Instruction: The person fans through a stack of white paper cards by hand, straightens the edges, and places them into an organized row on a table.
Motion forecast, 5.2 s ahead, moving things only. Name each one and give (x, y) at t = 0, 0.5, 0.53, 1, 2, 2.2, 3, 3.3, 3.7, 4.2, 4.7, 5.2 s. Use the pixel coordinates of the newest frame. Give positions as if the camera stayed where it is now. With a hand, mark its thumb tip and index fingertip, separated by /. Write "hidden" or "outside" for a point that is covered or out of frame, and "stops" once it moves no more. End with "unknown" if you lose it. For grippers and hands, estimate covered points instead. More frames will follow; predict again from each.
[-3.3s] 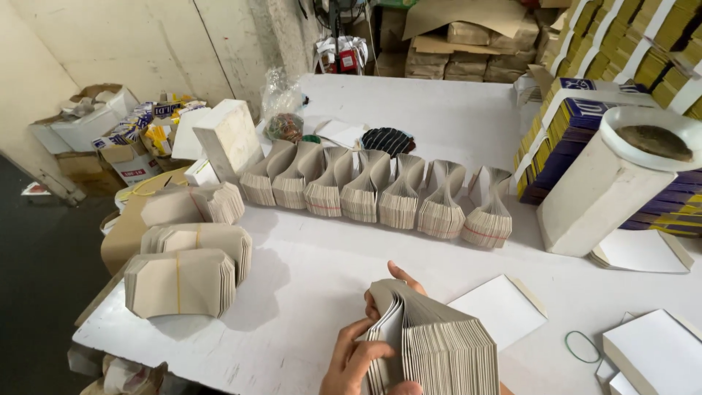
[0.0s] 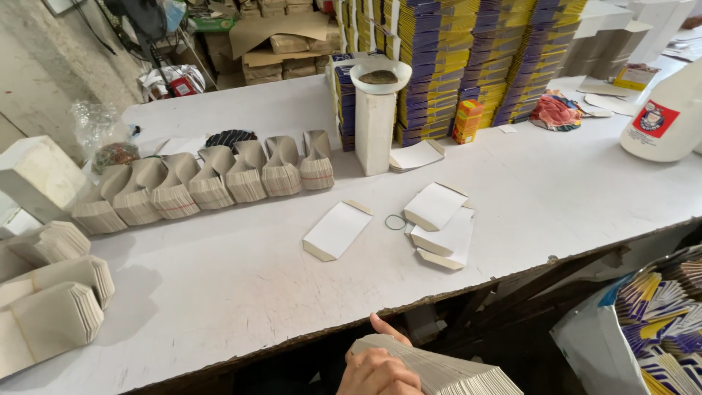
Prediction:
stack of grey-white paper cards: (444, 373) (373, 306) (365, 299) (243, 243) (262, 246) (258, 245) (261, 252) (258, 249) (261, 251) (260, 251) (259, 257) (254, 252)
left hand: (419, 374)/(406, 394) (338, 318)/(340, 333) (327, 312)/(331, 325) (233, 273)/(221, 239) (247, 267)/(240, 241) (239, 266)/(235, 241) (256, 273)/(241, 284) (247, 275)/(238, 287) (247, 274)/(236, 289) (243, 276)/(226, 266) (252, 276)/(238, 290) (250, 283)/(230, 291)

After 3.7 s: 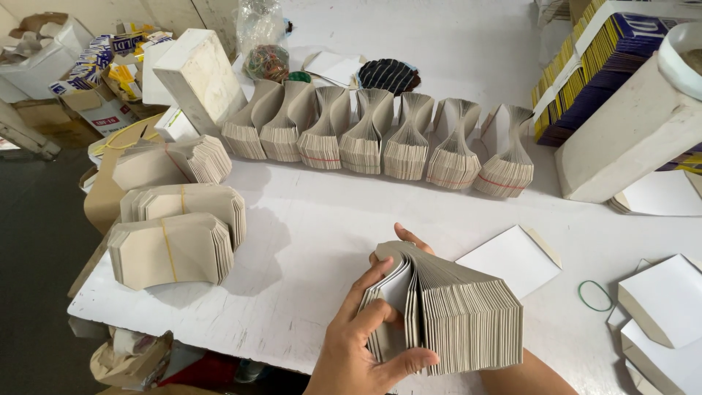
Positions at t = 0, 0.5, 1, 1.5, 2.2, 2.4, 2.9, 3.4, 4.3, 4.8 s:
left hand: (432, 359)/(396, 339) (417, 342)/(394, 309) (438, 364)/(399, 344) (430, 368)/(389, 341) (431, 364)/(391, 341) (432, 361)/(392, 341) (418, 334)/(409, 337) (439, 361)/(404, 338) (417, 333)/(405, 315) (440, 355)/(400, 334)
right hand: (393, 309)/(391, 253) (420, 294)/(394, 255) (415, 282)/(389, 250) (406, 318)/(386, 269) (423, 303)/(389, 257) (414, 302)/(394, 257) (428, 265)/(396, 247) (411, 301)/(385, 256) (435, 304)/(407, 254) (406, 279)/(397, 241)

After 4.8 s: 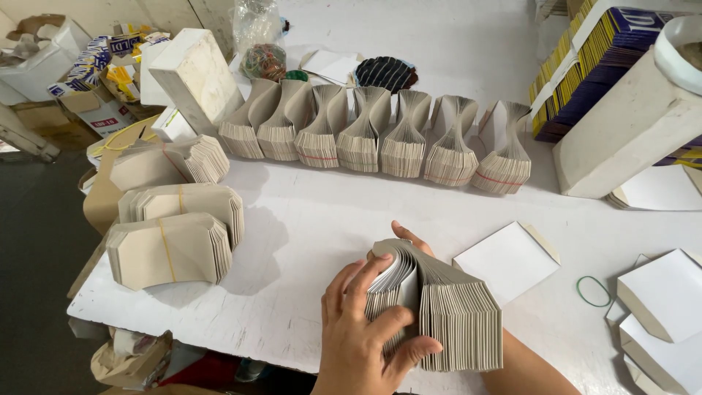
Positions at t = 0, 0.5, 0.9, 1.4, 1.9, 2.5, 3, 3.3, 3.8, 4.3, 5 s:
left hand: (440, 349)/(399, 329) (438, 350)/(398, 328) (438, 345)/(397, 329) (418, 336)/(408, 333) (442, 353)/(402, 330) (442, 352)/(399, 331) (428, 338)/(408, 305) (422, 349)/(409, 334) (445, 357)/(404, 331) (446, 354)/(402, 331) (406, 341)/(407, 323)
right hand: (405, 274)/(396, 237) (417, 285)/(392, 248) (397, 280)/(393, 240) (387, 290)/(381, 251) (397, 277)/(396, 235) (397, 295)/(386, 246) (405, 281)/(382, 255) (398, 237)/(376, 250) (395, 230)/(379, 259) (377, 277)/(375, 255) (391, 225)/(373, 259)

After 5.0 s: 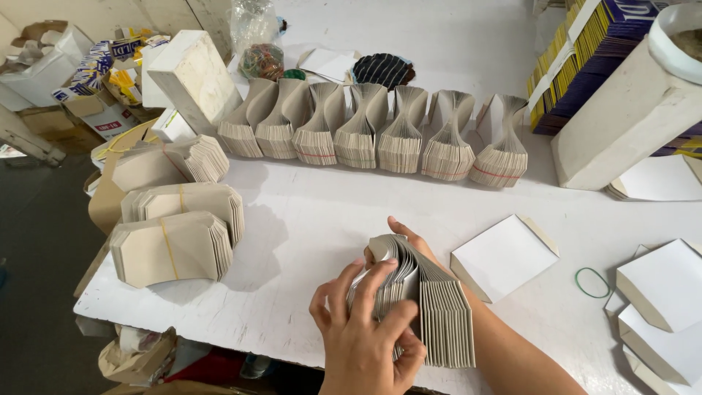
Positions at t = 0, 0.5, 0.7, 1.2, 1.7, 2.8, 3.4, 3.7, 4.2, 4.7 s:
stack of grey-white paper cards: (417, 296) (418, 297) (417, 296) (422, 295) (408, 295) (417, 298) (403, 296) (403, 297) (400, 296) (371, 289)
left hand: (402, 333)/(403, 316) (440, 343)/(404, 322) (442, 340)/(403, 322) (421, 326)/(401, 303) (449, 350)/(407, 325) (432, 334)/(405, 317) (465, 362)/(416, 336) (462, 366)/(414, 342) (458, 370)/(408, 323) (394, 358)/(304, 291)
right hand: (388, 220)/(371, 253) (392, 221)/(375, 252) (392, 220)/(374, 252) (396, 228)/(379, 246) (389, 222)/(372, 253) (392, 225)/(374, 251) (388, 221)/(373, 257) (387, 223)/(374, 260) (388, 224)/(372, 259) (433, 224)/(400, 233)

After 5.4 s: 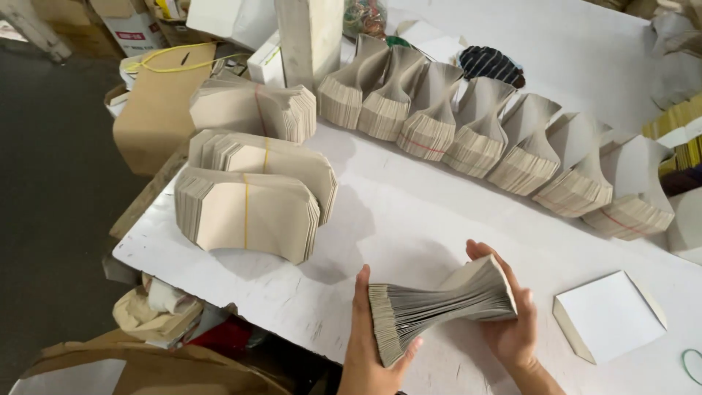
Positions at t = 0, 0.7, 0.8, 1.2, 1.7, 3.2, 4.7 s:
stack of grey-white paper cards: (439, 305) (371, 298) (371, 299) (411, 314) (423, 313) (438, 311) (443, 316)
green rubber band: (692, 365) (692, 365) (692, 365) (663, 363) (450, 368) (420, 276) hidden
left hand: (416, 337)/(362, 271) (364, 324)/(320, 288) (361, 325)/(319, 292) (398, 342)/(353, 297) (399, 338)/(358, 299) (413, 341)/(366, 296) (435, 344)/(399, 271)
right hand: (519, 286)/(478, 246) (561, 355)/(563, 323) (634, 368)/(644, 357) (671, 368)/(668, 362) (464, 391)/(461, 350) (481, 322)/(456, 266) (481, 336)/(493, 312)

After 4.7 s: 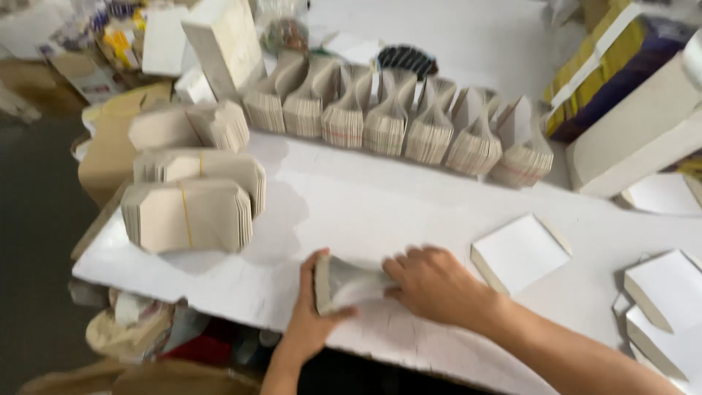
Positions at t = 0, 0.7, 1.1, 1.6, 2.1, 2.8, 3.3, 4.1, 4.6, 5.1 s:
stack of grey-white paper cards: (360, 283) (587, 152) (567, 154) (563, 154) (560, 154) (556, 159) (557, 157) (541, 167) hidden hidden
card bundle with yellow band: (186, 216) (186, 216) (186, 216) (186, 216) (186, 216) (186, 216) (186, 216) (186, 216) (209, 214) (322, 228)
left hand: (358, 311)/(322, 253) (347, 299)/(339, 273) (347, 298)/(340, 276) (347, 295)/(341, 276) (346, 297)/(340, 277) (348, 298)/(342, 278) (348, 295)/(342, 273) (349, 288)/(344, 272) outside (268, 361)/(248, 332)
right hand: (389, 292)/(397, 270) (596, 145)/(615, 143) (570, 151)/(590, 150) (530, 130)/(553, 108) (546, 132)/(579, 109) (564, 153)/(576, 129) (555, 144)/(575, 129) (451, 208)/(456, 177) (225, 206)/(215, 161) (347, 220)/(349, 220)

